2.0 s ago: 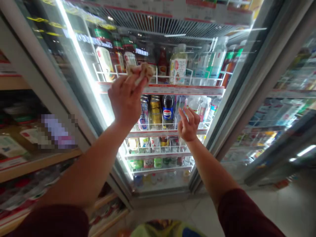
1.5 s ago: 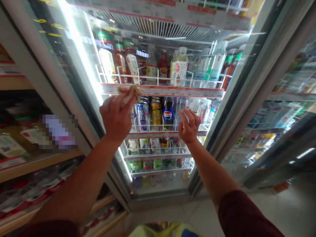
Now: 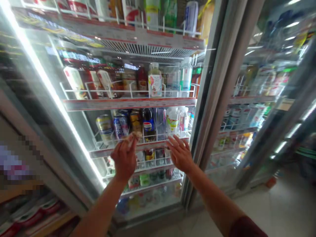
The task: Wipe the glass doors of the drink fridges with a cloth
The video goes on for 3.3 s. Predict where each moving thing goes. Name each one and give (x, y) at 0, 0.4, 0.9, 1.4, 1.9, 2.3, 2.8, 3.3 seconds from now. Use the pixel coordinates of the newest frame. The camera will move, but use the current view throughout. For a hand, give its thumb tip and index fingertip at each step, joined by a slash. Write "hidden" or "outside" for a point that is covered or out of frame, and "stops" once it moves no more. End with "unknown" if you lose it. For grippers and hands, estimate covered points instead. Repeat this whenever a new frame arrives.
beige patterned cloth: (133, 137) (159, 139) (180, 123) (187, 141) (225, 134) (236, 127) (242, 130) (237, 133)
left hand: (133, 150)/(136, 140) (160, 148)/(163, 139) (178, 135)/(185, 125) (185, 149)/(193, 141) (219, 140)/(237, 132) (234, 133)/(241, 124) (240, 135)/(247, 127) (234, 139)/(243, 130)
right hand: (174, 151)/(167, 142) (198, 145)/(205, 135) (198, 154)/(203, 144) (225, 139)/(233, 133) (255, 125)/(265, 117) stops

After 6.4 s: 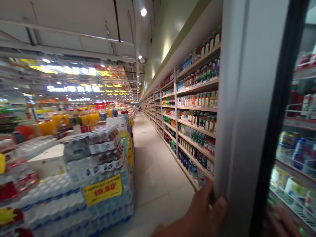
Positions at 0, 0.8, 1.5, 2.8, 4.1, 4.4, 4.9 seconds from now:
beige patterned cloth: hidden (204, 160) (208, 141) (210, 130) (205, 131) (204, 130) (200, 126)
framed glass fridge door: (254, 125) (189, 125) (193, 114) (190, 121) stops
left hand: (227, 206)/(230, 193) (175, 146)/(168, 134) (168, 132)/(160, 125) (175, 151)/(172, 144) (178, 148)/(176, 141) stops

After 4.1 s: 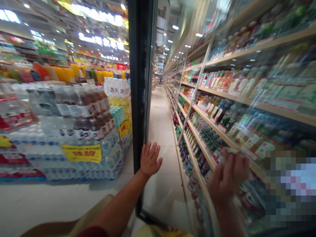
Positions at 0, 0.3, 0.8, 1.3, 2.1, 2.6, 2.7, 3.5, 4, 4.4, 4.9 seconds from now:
beige patterned cloth: (231, 155) (231, 153) (224, 140) (240, 106) (275, 63) outside outside outside hidden hidden hidden
framed glass fridge door: (207, 115) (207, 119) (207, 119) (213, 107) (215, 110) (225, 111) (226, 110) (238, 98) (235, 100) stops
left hand: (161, 157)/(159, 147) (160, 158)/(159, 148) (162, 158)/(161, 147) (184, 107)/(188, 84) (185, 108)/(189, 84) (187, 108)/(189, 86) (188, 103)/(189, 83) (219, 60)/(226, 11) (216, 58)/(230, 7) (210, 62)/(231, 4) (212, 58)/(229, 6)
right hand: (217, 166)/(228, 156) (214, 165)/(225, 155) (208, 153)/(217, 140) (220, 128)/(232, 106) (254, 94)/(260, 67) outside (289, 28)/(295, 3) outside outside outside outside

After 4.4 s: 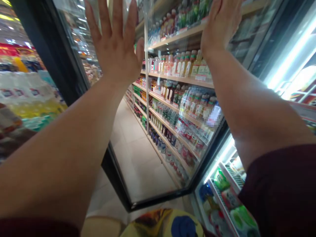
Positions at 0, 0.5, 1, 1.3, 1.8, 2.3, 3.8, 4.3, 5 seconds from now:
beige patterned cloth: hidden hidden (143, 10) (139, 12) (136, 7) (151, 26) hidden hidden (186, 42)
framed glass fridge door: (165, 79) (164, 78) (171, 86) (156, 87) (145, 85) (144, 86) hidden hidden (166, 89)
left hand: (139, 48)/(135, 1) (139, 45)/(133, 2) (153, 76)/(157, 50) (151, 66)/(152, 40) (142, 63)/(136, 17) (140, 63)/(136, 16) unknown
right hand: (213, 7)/outside (208, 12)/outside (149, 33)/outside (151, 58)/(137, 19) (144, 37)/outside (160, 52)/(161, 18) unknown

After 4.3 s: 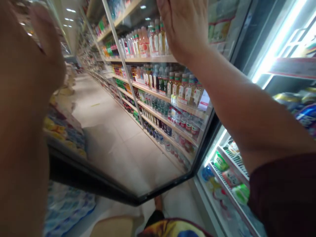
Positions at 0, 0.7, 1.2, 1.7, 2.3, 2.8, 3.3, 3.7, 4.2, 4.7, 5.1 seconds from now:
beige patterned cloth: hidden outside (79, 37) outside outside (83, 13) (121, 37) (115, 32) (124, 37) (137, 43) outside
framed glass fridge door: hidden (129, 72) (130, 83) (124, 79) (123, 75) (124, 75) (127, 76) (128, 76) (132, 78) (129, 80) (128, 78)
right hand: outside (141, 17)/outside (131, 13)/outside (165, 53)/(163, 12) (168, 55)/(166, 11) (169, 56)/(169, 15) (171, 56)/(169, 19) (170, 57)/(169, 24) (170, 57)/(168, 21) (172, 57)/(170, 21) (171, 60)/(174, 23)

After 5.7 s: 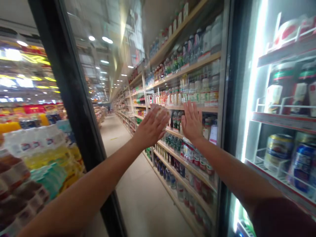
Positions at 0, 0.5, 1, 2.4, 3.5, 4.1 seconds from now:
beige patterned cloth: (162, 113) (145, 99) (155, 119) (128, 107) (168, 132) (133, 106)
left hand: (163, 129)/(168, 113) (153, 115)/(154, 97) (162, 135)/(167, 121) (150, 125)/(145, 108) (166, 142)/(176, 132) (152, 126)/(150, 109)

